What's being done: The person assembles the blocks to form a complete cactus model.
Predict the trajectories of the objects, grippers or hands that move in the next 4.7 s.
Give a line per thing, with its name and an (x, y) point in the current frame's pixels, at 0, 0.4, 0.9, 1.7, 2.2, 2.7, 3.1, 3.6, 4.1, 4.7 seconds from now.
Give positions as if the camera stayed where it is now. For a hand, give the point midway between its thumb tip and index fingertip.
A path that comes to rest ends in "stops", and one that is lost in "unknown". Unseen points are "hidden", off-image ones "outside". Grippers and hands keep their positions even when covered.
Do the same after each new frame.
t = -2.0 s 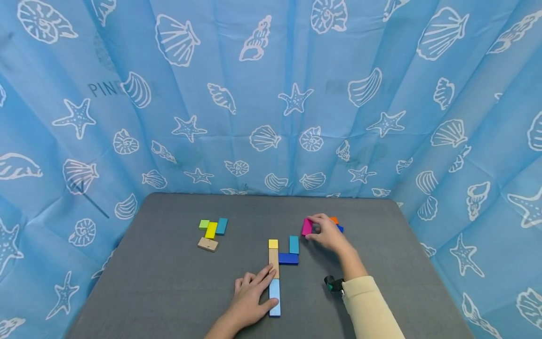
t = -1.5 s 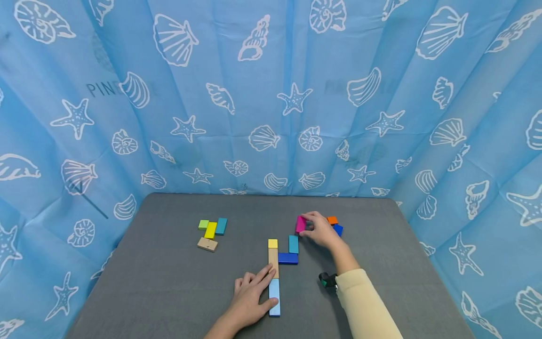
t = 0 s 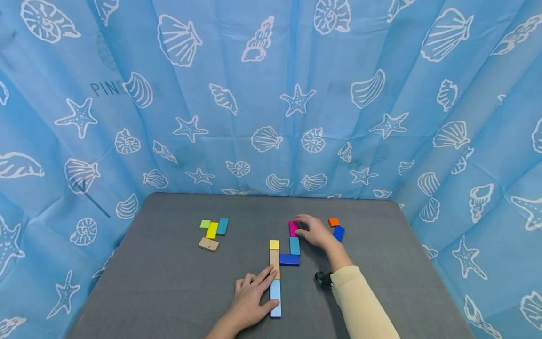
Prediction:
right hand: (300, 225) (305, 226) (309, 231) (296, 245) (296, 248) unknown

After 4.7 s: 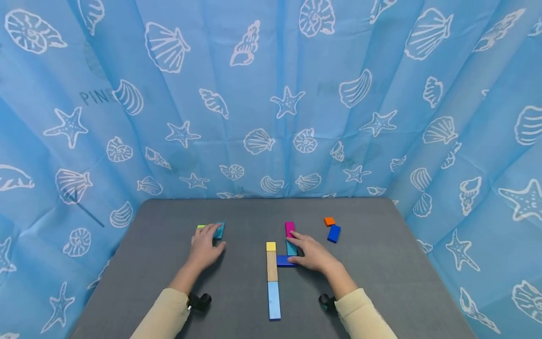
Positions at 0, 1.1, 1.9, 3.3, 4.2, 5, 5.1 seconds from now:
teal rectangular block: (219, 231) (219, 230) (235, 227) (268, 230) stops
left hand: (228, 231) (225, 226) (242, 227) (273, 230) (275, 234) (284, 265) (284, 266)

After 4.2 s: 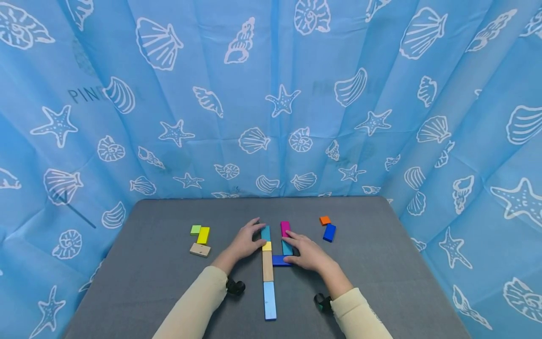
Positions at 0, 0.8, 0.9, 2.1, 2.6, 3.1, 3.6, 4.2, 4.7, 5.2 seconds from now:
dark blue rectangular block: (329, 233) (329, 233) (329, 233) (329, 233) (329, 233) (330, 232) (330, 232) (327, 234) (318, 229) (309, 227)
left hand: (271, 233) (280, 265) stops

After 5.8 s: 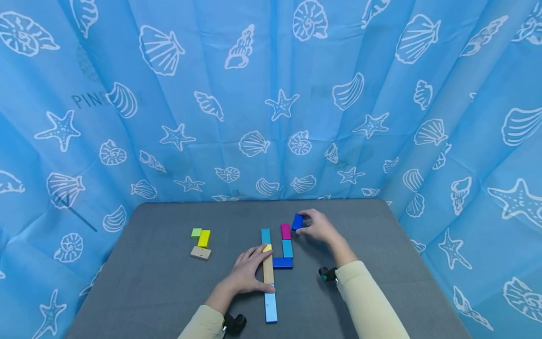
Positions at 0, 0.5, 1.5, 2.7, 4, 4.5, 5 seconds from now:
dark blue rectangular block: (298, 222) (286, 216) (266, 217) stops
right hand: (303, 222) (291, 217) (271, 216) (271, 212) (301, 215) (319, 217) (327, 226)

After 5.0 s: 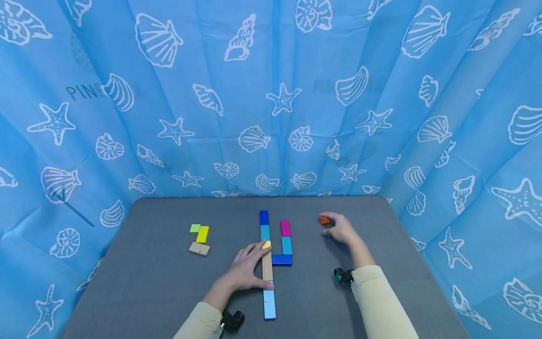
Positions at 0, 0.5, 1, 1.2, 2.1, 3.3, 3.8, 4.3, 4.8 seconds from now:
small orange square block: (324, 220) (324, 220) (320, 218) (316, 216) (293, 210) (268, 205) (263, 206) stops
right hand: (327, 223) (329, 222) (327, 218) (322, 215) (298, 210) (274, 205) (269, 205) stops

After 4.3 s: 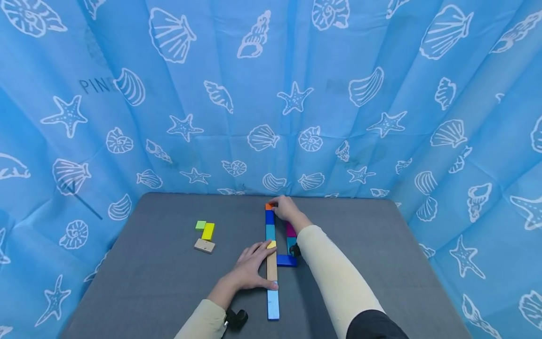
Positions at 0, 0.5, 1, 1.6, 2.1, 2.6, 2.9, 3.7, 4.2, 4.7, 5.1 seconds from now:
plain wooden rectangular block: (204, 246) (204, 246) (204, 246) (204, 246) (204, 246) (204, 246) (204, 246) (206, 247) (213, 245) (234, 241) (247, 241)
left hand: (284, 265) (284, 266) (284, 266) (286, 267) (285, 264) (279, 267) (260, 255) (212, 249) (220, 246) (241, 241) (254, 240)
right hand: (276, 205) (276, 202) (287, 228) (293, 245) (293, 245) unknown

